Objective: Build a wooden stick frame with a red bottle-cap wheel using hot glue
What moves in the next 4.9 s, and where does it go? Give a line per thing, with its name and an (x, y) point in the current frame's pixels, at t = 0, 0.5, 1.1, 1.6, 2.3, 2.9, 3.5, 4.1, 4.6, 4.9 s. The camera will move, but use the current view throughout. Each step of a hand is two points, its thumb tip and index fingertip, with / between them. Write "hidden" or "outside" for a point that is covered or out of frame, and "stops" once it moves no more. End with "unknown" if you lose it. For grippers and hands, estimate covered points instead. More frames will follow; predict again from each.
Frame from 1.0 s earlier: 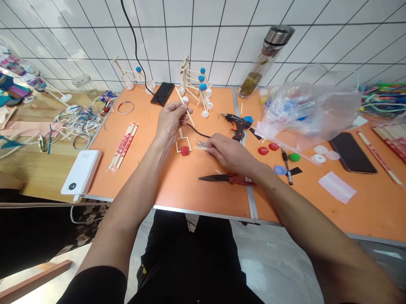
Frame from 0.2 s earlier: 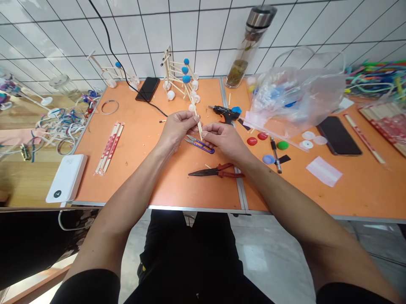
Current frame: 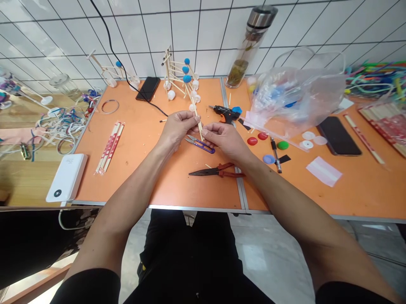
thin wooden sticks: (197, 117) (198, 117) (199, 116) (227, 100) (225, 98) (224, 100) (225, 104) (230, 105) (211, 101) (210, 99)
left hand: (208, 114)/(198, 122) (210, 114)/(200, 123) (212, 116)/(201, 125) (225, 127)/(215, 128) (223, 126)/(214, 131) (215, 123)/(212, 131) (216, 132)/(210, 135) (232, 125)/(219, 131) (209, 119)/(201, 123) (208, 119)/(202, 122)
right hand: (195, 130)/(202, 137) (195, 131)/(203, 138) (194, 136)/(203, 141) (215, 110)/(221, 121) (213, 113)/(217, 123) (211, 114)/(216, 123) (212, 115)/(220, 122) (215, 112)/(221, 121) (233, 174)/(224, 163) (229, 174)/(224, 165)

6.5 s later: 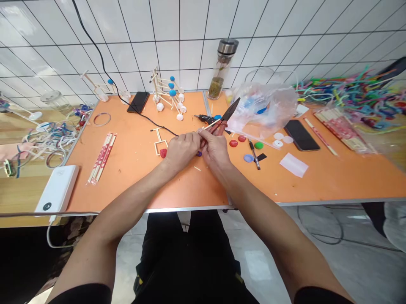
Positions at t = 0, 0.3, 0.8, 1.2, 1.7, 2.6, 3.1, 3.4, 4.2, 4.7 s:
thin wooden sticks: (210, 125) (207, 127) (199, 122) (190, 115) (196, 122) stops
red-handled pliers: (223, 122) (224, 121) (219, 117) (209, 129) (205, 131) stops
left hand: (191, 139)/(192, 140) (195, 134)/(194, 140) (192, 133)/(192, 137) (185, 126)/(184, 130) (192, 133)/(188, 136) (192, 130)/(189, 134) (192, 130)/(189, 135) (191, 129)/(189, 135) (188, 129)/(188, 135) (187, 129)/(188, 135)
right hand: (198, 129)/(211, 132) (198, 127)/(208, 130) (205, 118)/(202, 128) (201, 142)/(203, 147) (202, 144)/(208, 151) (201, 142)/(208, 149) (201, 143)/(205, 147) (201, 143)/(208, 144) (205, 142)/(208, 147) (204, 143)/(210, 149)

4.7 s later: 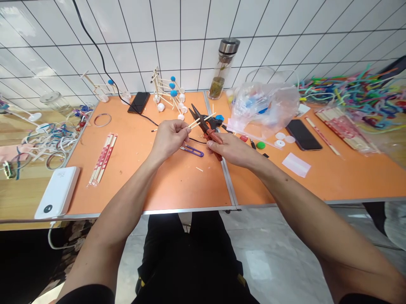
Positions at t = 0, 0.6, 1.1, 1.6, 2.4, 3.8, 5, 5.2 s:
thin wooden sticks: (198, 122) (198, 122) (183, 116) (187, 115) (199, 129) (201, 127) (192, 123) (192, 124)
red-handled pliers: (206, 129) (206, 129) (211, 132) (210, 167) stops
left hand: (190, 130)/(191, 135) (189, 130)/(190, 135) (186, 119)/(183, 125) (193, 116)/(187, 124) (206, 132)/(204, 139) (204, 140)/(200, 138) (188, 115)/(183, 122) (188, 113)/(182, 121)
right hand: (206, 143)/(213, 149) (204, 141)/(210, 145) (210, 146)/(218, 149) (207, 145)/(207, 142) (191, 125)/(199, 127) (192, 129)/(201, 132) (196, 120)/(199, 127) (192, 124)/(199, 129)

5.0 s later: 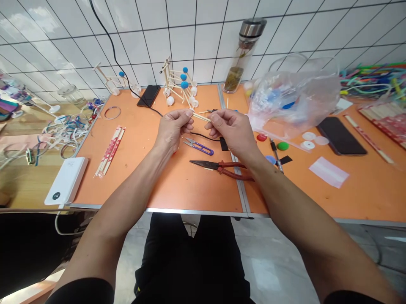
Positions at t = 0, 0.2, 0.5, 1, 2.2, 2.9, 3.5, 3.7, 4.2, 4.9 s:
left hand: (198, 107)/(191, 115) (198, 105)/(191, 114) (202, 108)/(196, 111) (205, 114)/(203, 117) (201, 112)/(200, 120) (204, 113)/(202, 122) (204, 111)/(201, 121) (205, 110)/(201, 120) (205, 111)/(201, 121) (206, 112)/(203, 118)
right hand: (206, 111)/(209, 121) (202, 116)/(209, 124) (205, 114)/(212, 122) (204, 117)/(210, 124) stops

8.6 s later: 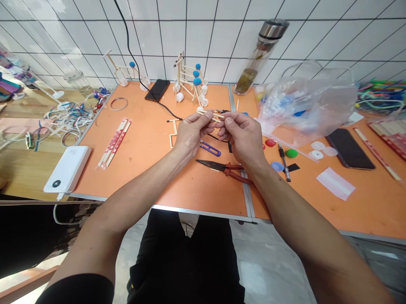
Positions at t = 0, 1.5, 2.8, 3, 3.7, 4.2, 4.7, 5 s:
thin wooden sticks: (213, 117) (212, 116) (212, 116) (191, 98) (207, 120) (209, 123) (210, 126) (208, 131)
left hand: (216, 108)/(213, 112) (220, 112)/(216, 117) (219, 109)/(214, 115) (202, 88)/(195, 98) (217, 112)/(206, 120) (223, 114)/(210, 126) (219, 110)/(209, 124) (162, 65)/(169, 91)
right hand: (221, 114)/(220, 119) (218, 116)/(222, 121) (216, 118)/(219, 121) (215, 119)/(218, 120) (212, 122)/(216, 123) (206, 130)/(214, 129) (209, 134)/(215, 136) (213, 139)/(215, 143)

